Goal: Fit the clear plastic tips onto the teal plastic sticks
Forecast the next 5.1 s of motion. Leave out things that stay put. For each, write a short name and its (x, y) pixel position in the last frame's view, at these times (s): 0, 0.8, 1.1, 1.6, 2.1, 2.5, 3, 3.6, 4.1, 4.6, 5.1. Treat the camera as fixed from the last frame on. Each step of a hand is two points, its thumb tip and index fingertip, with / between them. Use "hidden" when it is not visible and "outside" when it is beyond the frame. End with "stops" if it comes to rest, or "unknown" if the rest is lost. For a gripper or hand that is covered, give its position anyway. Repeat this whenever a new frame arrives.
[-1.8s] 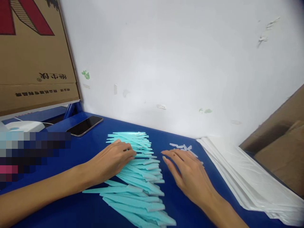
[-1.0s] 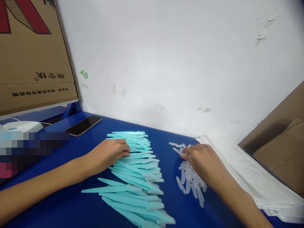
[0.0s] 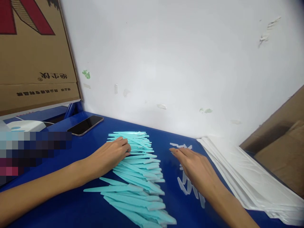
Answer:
teal plastic stick: hidden (145, 155) (144, 152) (145, 153) (141, 161) (140, 161) hidden hidden hidden hidden hidden
clear plastic tip: (175, 152) (168, 155) (166, 156) (166, 156) (158, 165) (154, 164) hidden hidden hidden hidden hidden
left hand: (126, 151)/(125, 156) (135, 151)/(136, 155) (134, 150)/(134, 153) (134, 150)/(136, 153) (135, 160)/(143, 161) (135, 160)/(139, 164) (131, 149)/(132, 152) (128, 149)/(129, 149) (126, 147)/(127, 148) (128, 145)/(131, 144) (130, 145)/(129, 147)
right hand: (191, 160)/(171, 150) (173, 158)/(168, 160) (174, 158)/(168, 161) (174, 158)/(169, 162) (169, 169)/(161, 172) (164, 169)/(157, 171) (158, 169)/(156, 168) (176, 155)/(168, 154) (174, 157)/(165, 155) stops

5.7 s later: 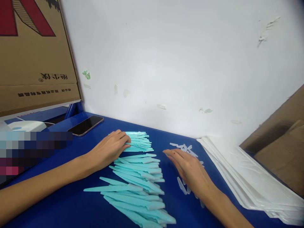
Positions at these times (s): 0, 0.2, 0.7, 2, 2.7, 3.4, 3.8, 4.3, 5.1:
teal plastic stick: (133, 144) (133, 145) (137, 148) (142, 156) hidden hidden hidden hidden hidden
clear plastic tip: (167, 154) (165, 155) (166, 155) (156, 161) hidden hidden hidden hidden hidden
clear plastic tip: (174, 144) (174, 144) (174, 144) (174, 144) (174, 144) (173, 144) (168, 156) (172, 154) (161, 157)
left hand: (130, 144)/(128, 145) (129, 145)/(129, 147) (132, 147)/(135, 148) (134, 159)/(143, 155) (132, 151)/(135, 154) (127, 148)/(126, 154) (127, 146)/(125, 153) (130, 149)/(135, 150) (135, 154)/(139, 153)
right hand: (173, 158)/(164, 152) (171, 157)/(163, 150) (168, 157)/(164, 155) (160, 164)/(154, 159) (156, 168)/(152, 164) (176, 155)/(171, 144) (170, 158)/(165, 154) (172, 154)/(172, 156) (166, 160)/(159, 155)

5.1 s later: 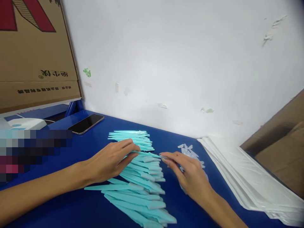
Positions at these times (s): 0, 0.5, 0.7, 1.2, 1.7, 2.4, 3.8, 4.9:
teal plastic stick: (141, 153) (141, 155) (141, 159) (141, 164) hidden hidden hidden hidden
clear plastic tip: (162, 157) (159, 160) (153, 163) (151, 166) hidden hidden hidden hidden
teal plastic stick: hidden hidden hidden hidden hidden hidden (141, 152) (138, 164)
clear plastic tip: hidden hidden hidden hidden hidden (182, 158) (163, 158) (152, 166)
left hand: (136, 154)/(140, 153) (135, 157)/(141, 155) (136, 161)/(143, 161) (136, 164)/(143, 164) (138, 164)/(138, 167) (129, 148)/(131, 146) (136, 152)/(136, 152) (137, 166)/(136, 167)
right hand: (167, 161)/(161, 155) (167, 162)/(159, 157) (163, 168)/(155, 161) (163, 172)/(152, 164) (177, 152)/(171, 144) (183, 155)/(183, 159) (168, 162)/(162, 158) (160, 169)/(153, 165)

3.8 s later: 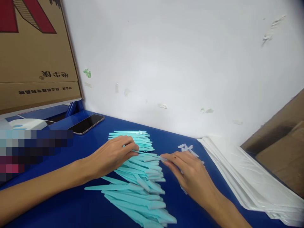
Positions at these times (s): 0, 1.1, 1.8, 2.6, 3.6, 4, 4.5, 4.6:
teal plastic stick: (141, 153) (138, 164) hidden hidden hidden hidden hidden hidden
clear plastic tip: (163, 158) (152, 166) hidden hidden hidden hidden hidden hidden
clear plastic tip: hidden hidden hidden (177, 159) (163, 159) (156, 164) hidden hidden
left hand: (135, 152)/(136, 152) (137, 166)/(136, 167) (130, 148)/(131, 148) (130, 143)/(129, 148) (136, 155)/(137, 157) (137, 162)/(139, 162) (134, 151)/(133, 155) (134, 151)/(130, 157)
right hand: (167, 162)/(162, 158) (159, 169)/(153, 165) (176, 153)/(171, 149) (178, 156)/(177, 160) (168, 163)/(162, 158) (163, 168)/(158, 164) stops

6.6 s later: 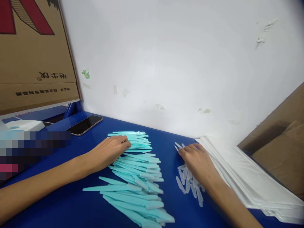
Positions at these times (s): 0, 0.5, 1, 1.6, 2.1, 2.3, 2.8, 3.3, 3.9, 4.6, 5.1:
teal plastic stick: hidden (138, 146) (140, 147) (142, 148) (143, 149) (144, 151) (141, 155) hidden hidden hidden hidden
clear plastic tip: (178, 149) (172, 148) (175, 151) (169, 154) (167, 151) (166, 154) (156, 159) hidden hidden hidden hidden
right hand: (185, 152)/(181, 155) (177, 151)/(176, 152) (177, 151)/(180, 162) (170, 156)/(168, 156) (173, 155)/(166, 147) (172, 158)/(163, 151) (167, 164)/(156, 156) (156, 174)/(154, 169) (161, 166)/(158, 165) (178, 152)/(173, 147) (185, 153)/(173, 150)

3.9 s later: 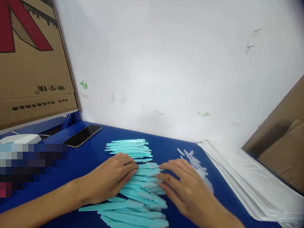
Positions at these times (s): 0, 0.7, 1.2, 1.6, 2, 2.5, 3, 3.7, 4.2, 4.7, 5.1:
teal plastic stick: hidden hidden hidden hidden (138, 158) (141, 161) (140, 166) (144, 163) (142, 170) (142, 166) hidden
clear plastic tip: hidden hidden hidden (173, 156) (170, 160) (171, 163) (162, 170) (168, 165) (161, 172) (159, 168) hidden
left hand: (135, 172)/(140, 174) (126, 158)/(130, 161) (126, 160)/(126, 163) (124, 158)/(124, 163) (128, 158)/(130, 162) (129, 160)/(132, 163) (131, 164)/(135, 167) (129, 163)/(133, 165) (131, 173)/(140, 172) (129, 168)/(136, 169) (132, 168)/(135, 168)
right hand: (163, 182)/(159, 180) (180, 162)/(175, 156) (188, 162)/(175, 160) (184, 162)/(171, 155) (176, 166)/(166, 154) (175, 162)/(174, 163) (164, 168)/(170, 172) (169, 164)/(173, 166) (163, 174)/(166, 177) (161, 171)/(158, 167) (166, 166)/(161, 161)

